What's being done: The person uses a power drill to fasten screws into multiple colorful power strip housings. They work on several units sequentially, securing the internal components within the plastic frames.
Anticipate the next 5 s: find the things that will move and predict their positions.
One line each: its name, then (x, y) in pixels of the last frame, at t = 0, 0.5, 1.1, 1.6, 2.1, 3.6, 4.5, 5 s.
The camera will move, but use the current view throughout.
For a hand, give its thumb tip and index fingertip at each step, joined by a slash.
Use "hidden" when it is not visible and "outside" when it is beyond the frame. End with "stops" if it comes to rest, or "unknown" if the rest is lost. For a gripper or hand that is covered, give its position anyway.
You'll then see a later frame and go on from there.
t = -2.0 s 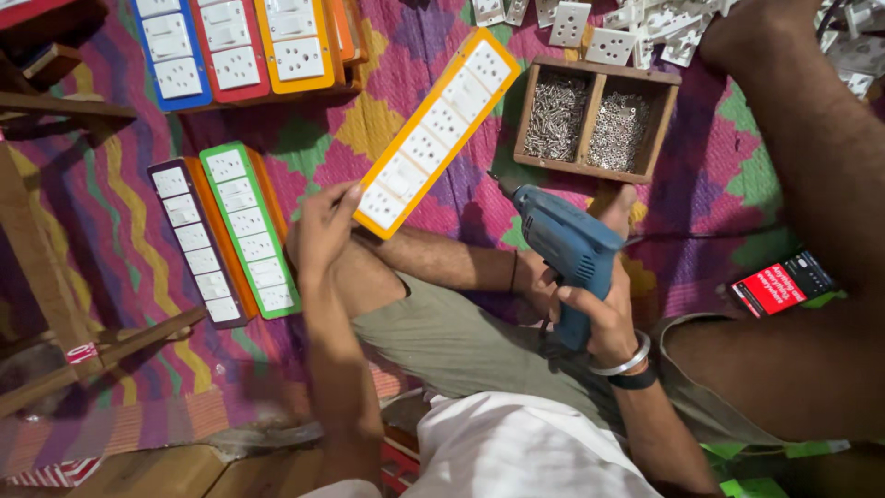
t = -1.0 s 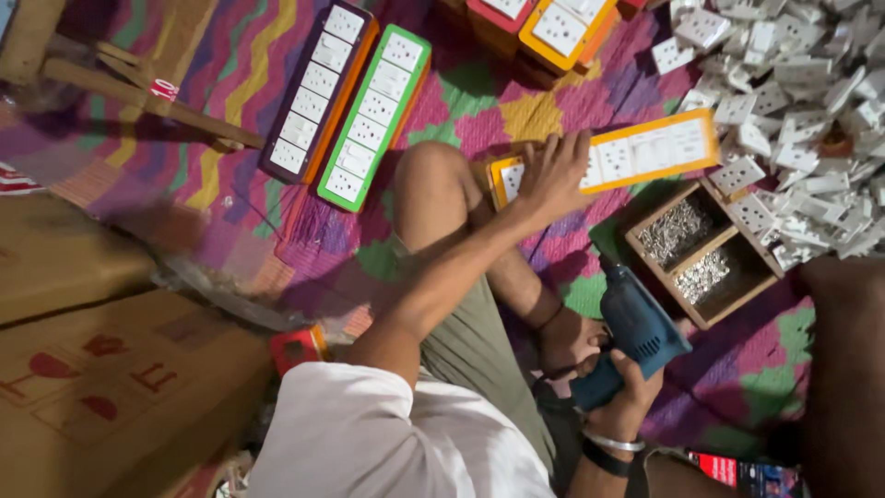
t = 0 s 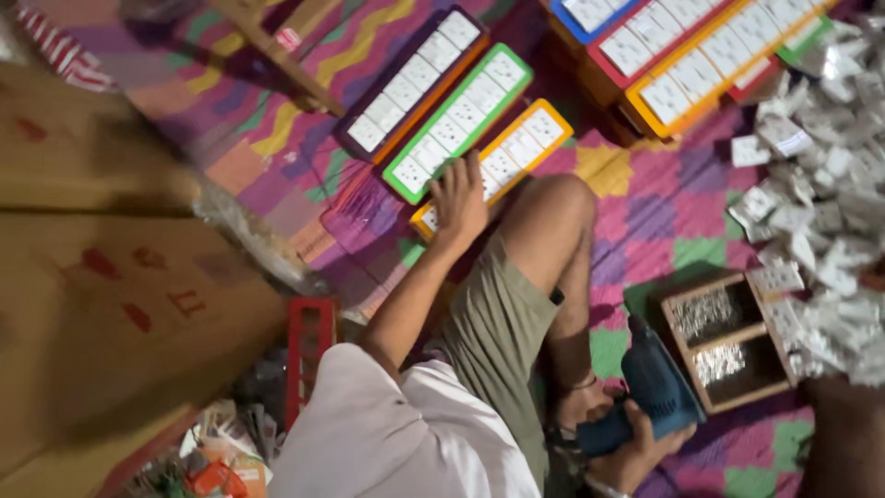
blue power drill: (655, 390) (651, 382) (651, 371) (661, 376) (666, 373) (672, 372) (668, 378) (667, 379)
yellow power strip: (494, 167) (491, 167) (491, 167) (491, 167) (491, 167) (504, 152) (545, 133) (545, 133)
yellow power strip faceplate: (729, 53) (729, 53) (729, 53) (729, 53) (729, 53) (729, 53) (723, 64) (722, 122)
purple power strip: (412, 82) (412, 82) (412, 82) (412, 82) (418, 61) (437, 48) stops
wooden stool: (283, 30) (265, 36) (256, 28) (245, 17) (403, 58) stops
left hand: (500, 196)/(468, 148) outside unknown
right hand: (628, 405)/(677, 400) (623, 400)/(679, 396) (628, 394)/(636, 372) (638, 396)/(634, 377) (643, 395)/(647, 375) (651, 392)/(657, 371) (646, 395)/(655, 380) (645, 389)/(657, 379)

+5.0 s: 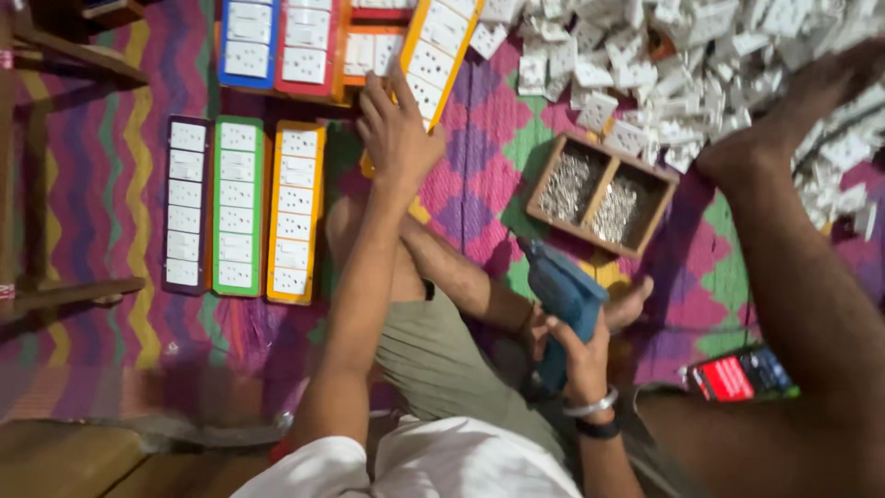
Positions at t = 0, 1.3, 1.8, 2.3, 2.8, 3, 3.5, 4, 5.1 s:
blue power drill: (564, 293) (574, 274) (629, 241) (596, 219) (603, 215) (605, 216) (605, 216) (584, 226) (573, 231)
yellow power strip faceplate: (429, 62) (458, 136) (510, 88) (474, 138) stops
wooden power strip housing: (431, 77) (457, 143) (458, 154) stops
left hand: (430, 126)/(392, 66) (458, 165)/(455, 103) (502, 125)/(496, 55) (528, 128)/(525, 86) (522, 122)/(544, 82) (521, 122)/(542, 83) (519, 125)/(538, 86) (519, 124)/(524, 97) (502, 135)/(501, 107)
right hand: (552, 319)/(560, 298) (549, 322)/(578, 274) (590, 297)/(629, 247) (562, 275)/(574, 234) (573, 271)/(582, 225) (578, 271)/(585, 227) (580, 263)/(584, 223) (562, 281)/(565, 235) (549, 288)/(557, 241)

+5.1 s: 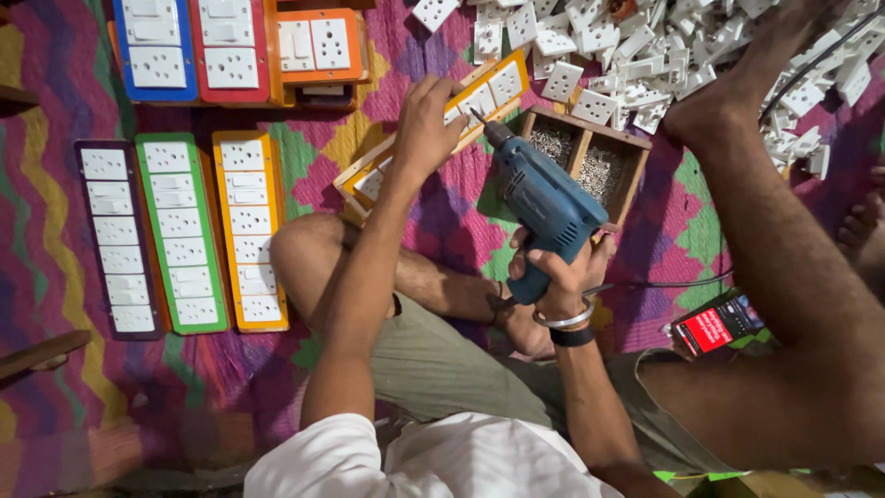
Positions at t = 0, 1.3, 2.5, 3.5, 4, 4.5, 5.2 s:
blue power drill: (549, 199) (521, 207) (495, 220) (491, 226) (482, 225) (475, 234) (472, 237)
left hand: (464, 120)/(459, 93) (439, 136)/(434, 111) (408, 152)/(407, 134) (403, 160)/(404, 141) (393, 156)/(404, 139) (392, 160)/(399, 144) (382, 170)/(398, 151)
right hand: (536, 259)/(535, 212) (515, 262)/(508, 223) (493, 274)/(488, 240) (486, 281)/(483, 244) (476, 277)/(480, 240) (469, 292)/(487, 231) (464, 290)/(481, 228)

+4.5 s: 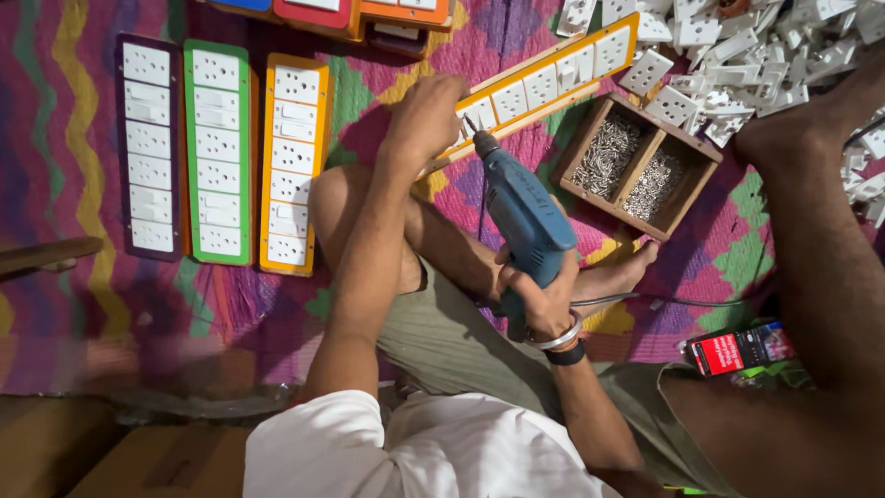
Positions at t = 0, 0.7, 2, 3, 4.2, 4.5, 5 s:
blue power drill: (527, 212) (523, 214) (501, 223) (525, 237) (583, 240) (577, 240) (526, 238)
yellow power strip faceplate: (514, 97) (512, 105) (520, 108) (531, 101) (539, 73) (534, 76) (518, 100)
left hand: (451, 111)/(463, 94) (439, 119)/(460, 102) (430, 131)/(440, 121) (444, 142)/(449, 130) (459, 143)/(452, 120) stops
right hand: (508, 270)/(539, 211) (503, 268)/(535, 206) (491, 276)/(526, 204) (511, 289)/(547, 220) (574, 279)/(562, 257) (565, 282)/(559, 257) (510, 285)/(547, 223)

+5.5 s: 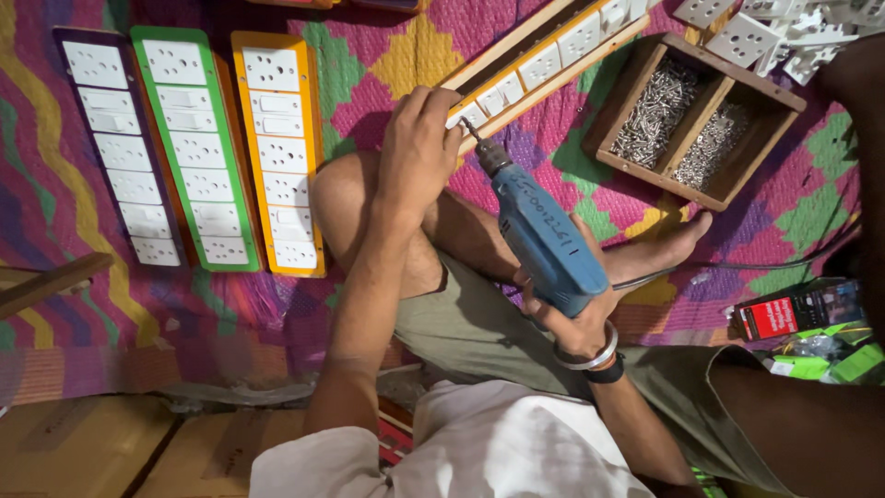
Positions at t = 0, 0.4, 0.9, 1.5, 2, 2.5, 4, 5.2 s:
blue power drill: (548, 239) (550, 240) (551, 240) (545, 241) (546, 241) (536, 242) (524, 241) (520, 241)
right hand: (537, 303)/(575, 218) (536, 305)/(573, 218) (539, 302)/(577, 216) (536, 299)/(574, 218) (535, 296)/(574, 219) (527, 300)/(566, 220) (521, 297)/(559, 221) (519, 300)/(556, 224)

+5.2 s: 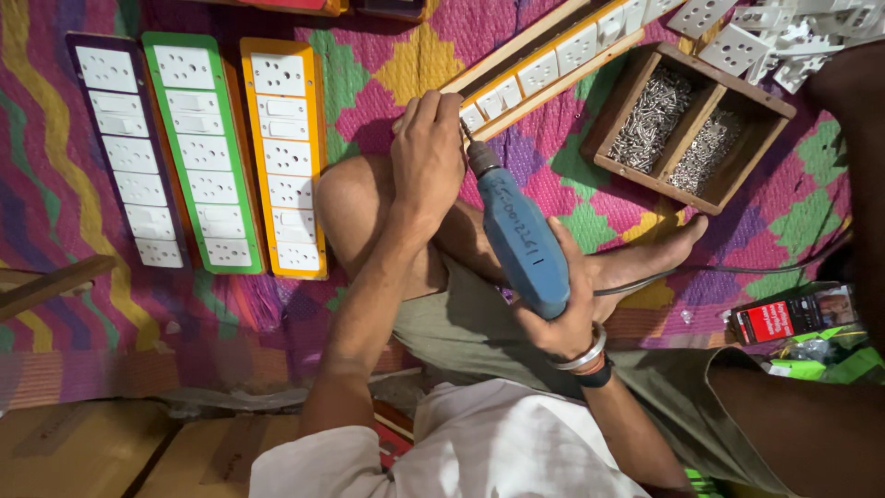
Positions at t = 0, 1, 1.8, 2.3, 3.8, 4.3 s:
blue power drill: (524, 241) (523, 245) (541, 255) (572, 248) (571, 222) (566, 219)
yellow power strip faceplate: (536, 72) (542, 72) (546, 78) (569, 67) (533, 64) (530, 63)
left hand: (452, 132)/(458, 106) (454, 127)/(460, 104) (455, 144)/(450, 120) (470, 134)/(461, 119) (471, 96)/(474, 75) (470, 95)/(473, 74)
right hand: (523, 300)/(560, 224) (522, 304)/(560, 227) (536, 312)/(573, 233) (555, 304)/(593, 224) (550, 286)/(552, 243) (547, 281)/(550, 233)

